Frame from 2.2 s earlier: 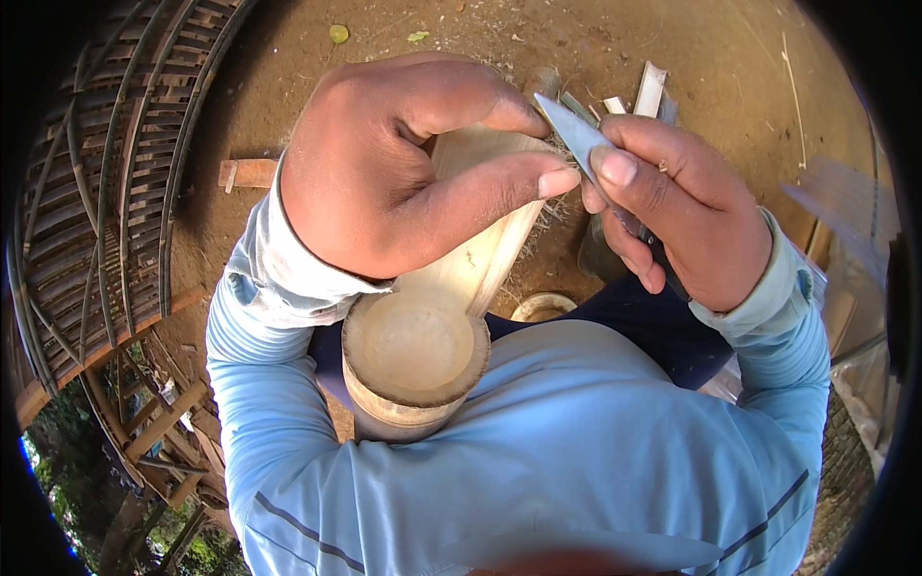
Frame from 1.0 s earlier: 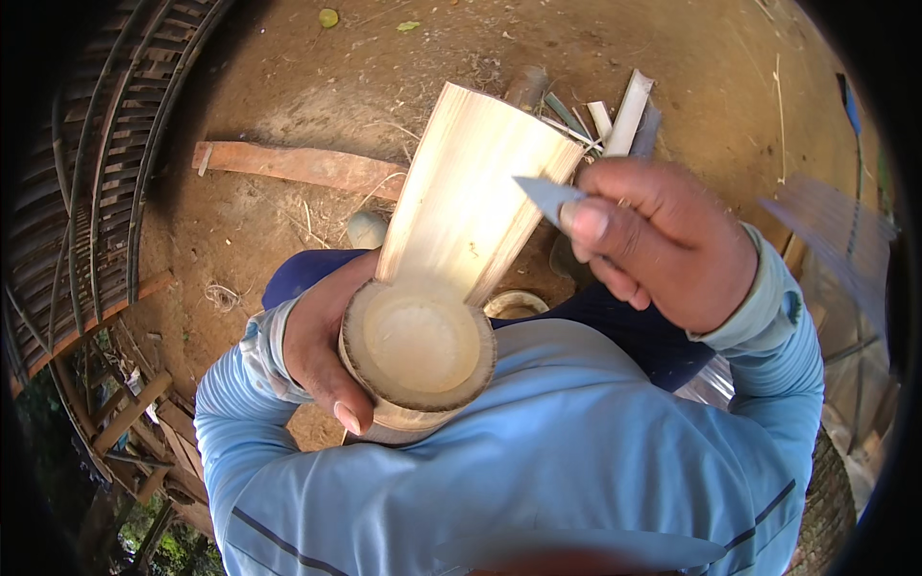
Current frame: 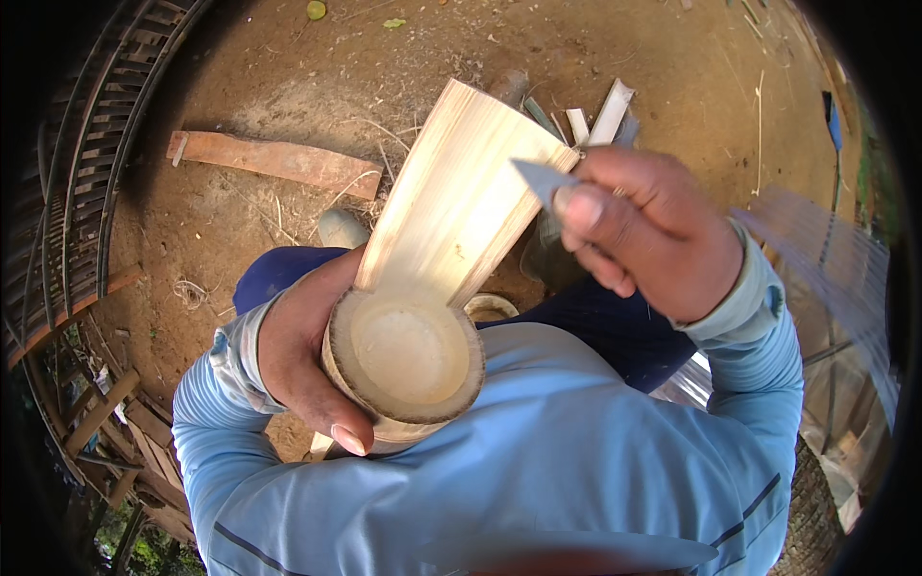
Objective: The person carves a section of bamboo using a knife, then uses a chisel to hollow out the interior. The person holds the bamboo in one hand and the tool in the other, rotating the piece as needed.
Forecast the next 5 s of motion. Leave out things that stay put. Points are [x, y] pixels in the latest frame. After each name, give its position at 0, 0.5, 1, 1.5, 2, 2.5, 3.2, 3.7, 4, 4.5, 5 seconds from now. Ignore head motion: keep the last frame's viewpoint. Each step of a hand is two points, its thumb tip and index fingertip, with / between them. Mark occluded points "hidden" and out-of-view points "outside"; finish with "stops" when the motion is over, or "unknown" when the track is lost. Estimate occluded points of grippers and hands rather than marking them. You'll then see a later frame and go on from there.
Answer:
bamboo section with a protruding strip: [418, 312] [417, 315] [415, 314] [413, 309] [411, 312] [408, 309] [406, 313] [389, 311] [385, 312] [381, 312] [377, 312]
small black-handled carving knife: [556, 190] [530, 252] [522, 263] [606, 166] [522, 258] [527, 245] [594, 183] [510, 243] [491, 280] [488, 275] [551, 233]
left hand: [348, 473]/[445, 263] [351, 470]/[448, 256] [345, 468]/[447, 263] [340, 467]/[446, 267] [325, 466]/[445, 269] [331, 463]/[442, 259] [322, 447]/[429, 275] [282, 436]/[420, 282] [273, 433]/[420, 292] [261, 430]/[388, 336] [268, 430]/[417, 291]
right hand: [560, 195]/[586, 246] [537, 258]/[562, 286] [531, 269]/[562, 286] [609, 165]/[620, 220] [534, 264]/[568, 282] [536, 251]/[566, 271] [598, 192]/[608, 241] [532, 261]/[561, 278] [514, 292]/[546, 298] [509, 284]/[547, 287] [571, 233]/[588, 270]

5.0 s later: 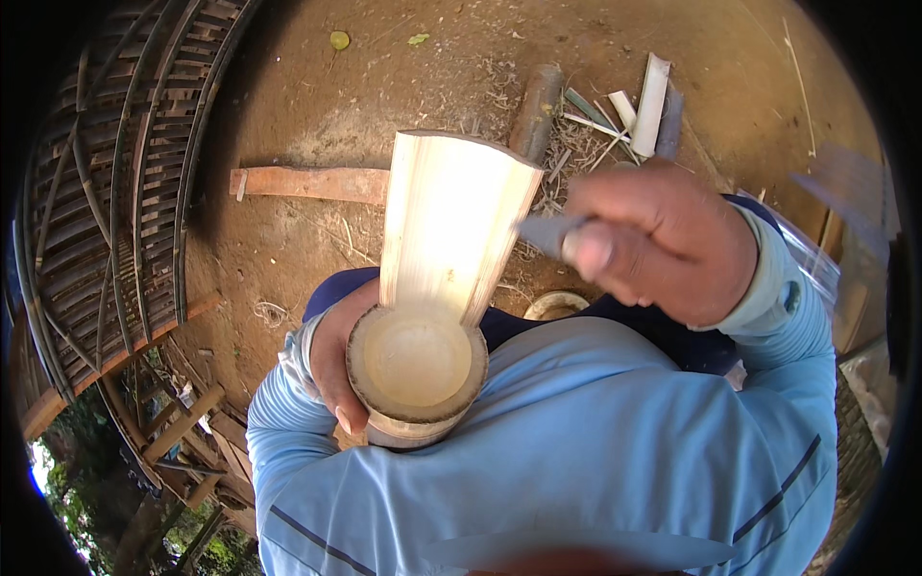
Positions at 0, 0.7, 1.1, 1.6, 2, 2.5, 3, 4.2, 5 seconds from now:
bamboo section with a protruding strip: [426, 321] [425, 318] [422, 318] [419, 318] [413, 312] [410, 310] [410, 311] [411, 315] [399, 317]
small black-handled carving knife: [558, 236] [575, 150] [526, 221] [512, 280] [507, 271] [495, 270] [513, 254] [554, 177] [491, 277]
left hand: [333, 429]/[461, 300] [332, 430]/[460, 297] [328, 423]/[457, 293] [318, 423]/[484, 300] [311, 418]/[475, 299] [312, 414]/[472, 298] [308, 419]/[474, 294] [311, 417]/[472, 299] [290, 400]/[472, 312]
right hand: [567, 236]/[608, 266] [589, 150]/[603, 213] [543, 222]/[582, 258] [528, 288]/[576, 295] [524, 278]/[573, 277] [515, 275]/[559, 284] [530, 249]/[576, 274] [576, 188]/[598, 224] [511, 290]/[552, 284]

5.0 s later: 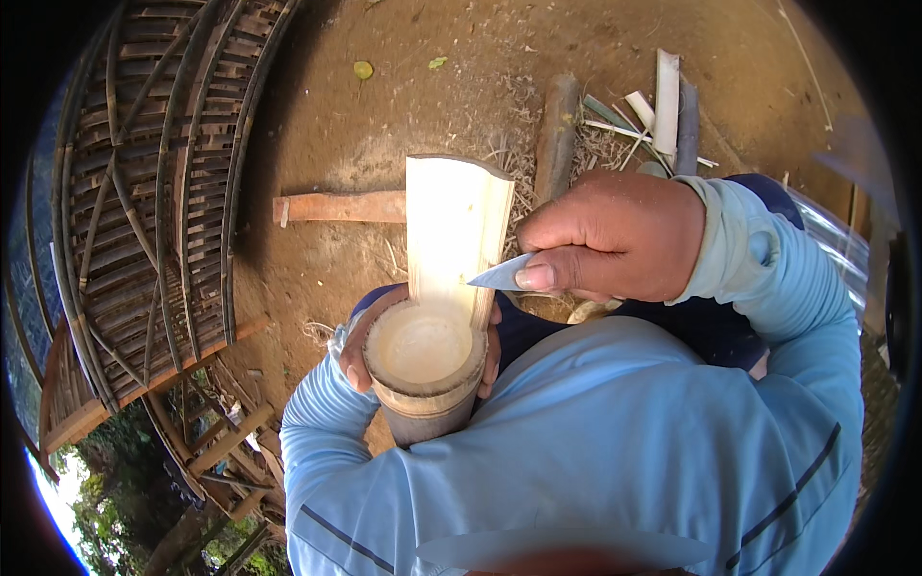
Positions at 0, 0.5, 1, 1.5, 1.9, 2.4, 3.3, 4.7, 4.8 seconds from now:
bamboo section with a protruding strip: [435, 317] [431, 312] [422, 310] [417, 307] [417, 310] [421, 310] [429, 319] [413, 335] [414, 338]
small black-handled carving knife: [511, 275] [509, 258] [501, 263] [521, 141] [501, 261] [565, 60] [509, 293] [496, 273] [500, 271]
left hand: [337, 393]/[502, 311] [333, 386]/[499, 309] [327, 382]/[487, 309] [323, 379]/[484, 311] [324, 378]/[488, 313] [327, 382]/[489, 311] [328, 373]/[487, 313] [314, 359]/[480, 326] [314, 362]/[483, 325]
right hand: [527, 283]/[569, 279] [523, 262]/[570, 267] [508, 267]/[565, 273] [530, 147]/[573, 199] [509, 260]/[563, 269] [567, 61]/[589, 122] [521, 301]/[568, 296] [509, 280]/[565, 285] [512, 276]/[569, 283]

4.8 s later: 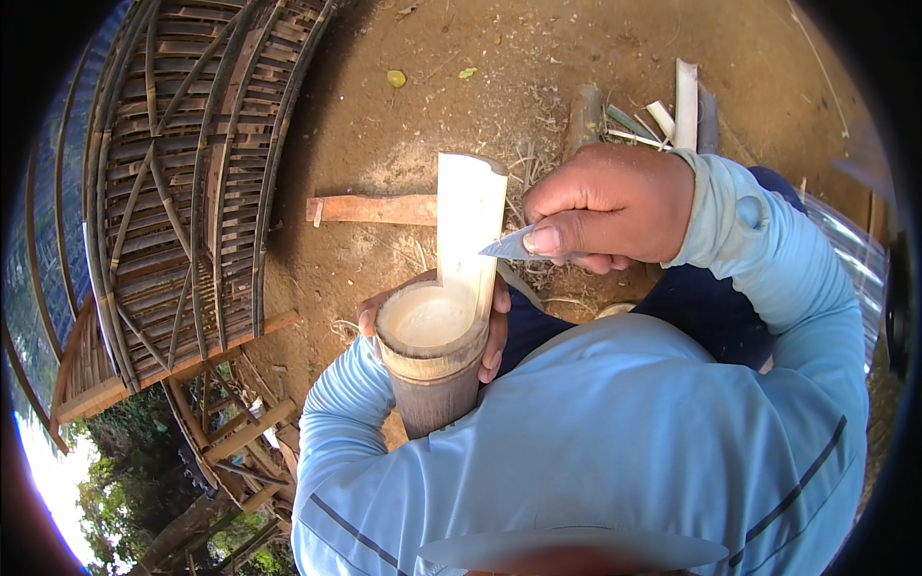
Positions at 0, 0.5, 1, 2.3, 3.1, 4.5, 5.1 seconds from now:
bamboo section with a protruding strip: [439, 311] [448, 317] [462, 324] [461, 320] [464, 321] [453, 318] [467, 314]
small black-handled carving knife: [519, 245] [585, 39] [537, 261] [536, 250] [545, 267] [542, 245] [608, 130]
left hand: [343, 330]/[504, 303] [351, 336]/[518, 302] [364, 345]/[528, 309] [361, 341]/[526, 309] [362, 341]/[531, 315] [353, 338]/[520, 315] [373, 344]/[531, 295]
right hand: [528, 245]/[582, 261] [590, 74]/[604, 122] [551, 271]/[588, 292] [546, 254]/[585, 283] [560, 271]/[595, 290] [553, 243]/[600, 263] [586, 132]/[561, 138]

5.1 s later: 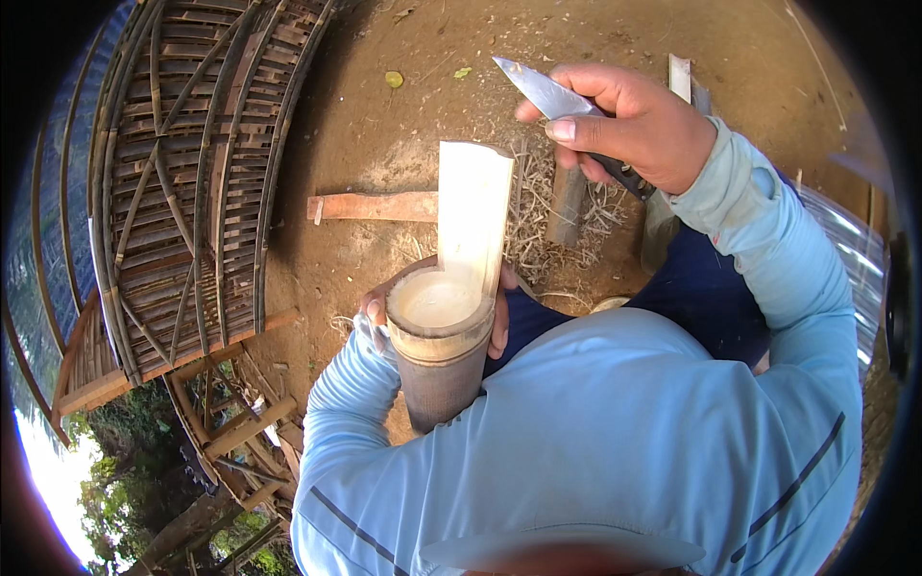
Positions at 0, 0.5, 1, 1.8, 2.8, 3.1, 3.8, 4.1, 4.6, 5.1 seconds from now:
bamboo section with a protruding strip: [445, 294] [440, 294] [419, 293] [428, 297] [439, 303] stops
small black-handled carving knife: [571, 112] [588, 165] [570, 194] [568, 189] [501, 220] [499, 216] [495, 240] [501, 233] [494, 262] [495, 249]
left hand: [355, 322]/[509, 276] [444, 390]/[397, 254] [374, 354]/[452, 268] [396, 365]/[450, 265] [429, 391]/[432, 267] [420, 387]/[431, 267] stops
right hand: [546, 115]/[528, 124] [595, 176]/[584, 159] [587, 205]/[554, 185] [578, 198]/[557, 187] [510, 215]/[546, 214] [503, 216]/[539, 213] [500, 244]/[536, 241] [504, 235]/[540, 232] [504, 253]/[535, 250] [502, 249]/[536, 247]

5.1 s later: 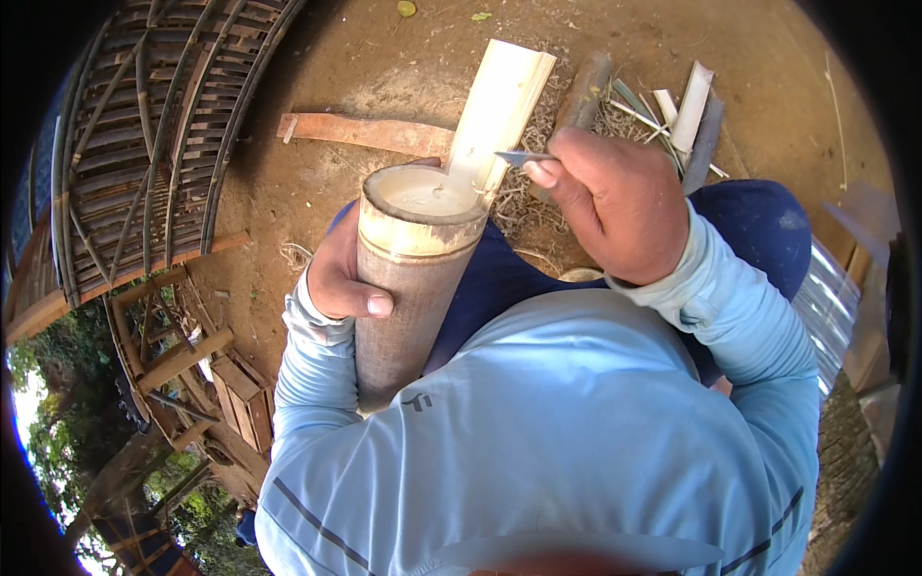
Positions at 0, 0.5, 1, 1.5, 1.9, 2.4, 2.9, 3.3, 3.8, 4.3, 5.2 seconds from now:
bamboo section with a protruding strip: [428, 213] [427, 217] [429, 214] [430, 214] [452, 224] [458, 223] [459, 221] [458, 220] [476, 224] [491, 231] [498, 246]
small black-handled carving knife: [526, 158] [515, 172] [508, 183] [590, 161] [605, 110] [574, 119] [590, 106] [536, 199] [563, 166] [625, 159] [509, 185]
left hand: [391, 307]/[433, 178] [393, 304]/[432, 173] [389, 304]/[432, 178] [390, 306]/[432, 182] [443, 333]/[423, 180] [452, 336]/[420, 184] [452, 336]/[421, 181] [452, 337]/[420, 183] [479, 340]/[423, 185] [491, 349]/[433, 198] [509, 344]/[460, 192]
right hand: [538, 159]/[571, 170] [521, 187]/[559, 194] [512, 204]/[549, 205] [590, 126]/[565, 157] [612, 123]/[611, 144] [582, 133]/[595, 145] [579, 144]/[598, 162] [555, 190]/[579, 197] [572, 172]/[593, 185] [598, 190]/[603, 197] [522, 178]/[535, 153]

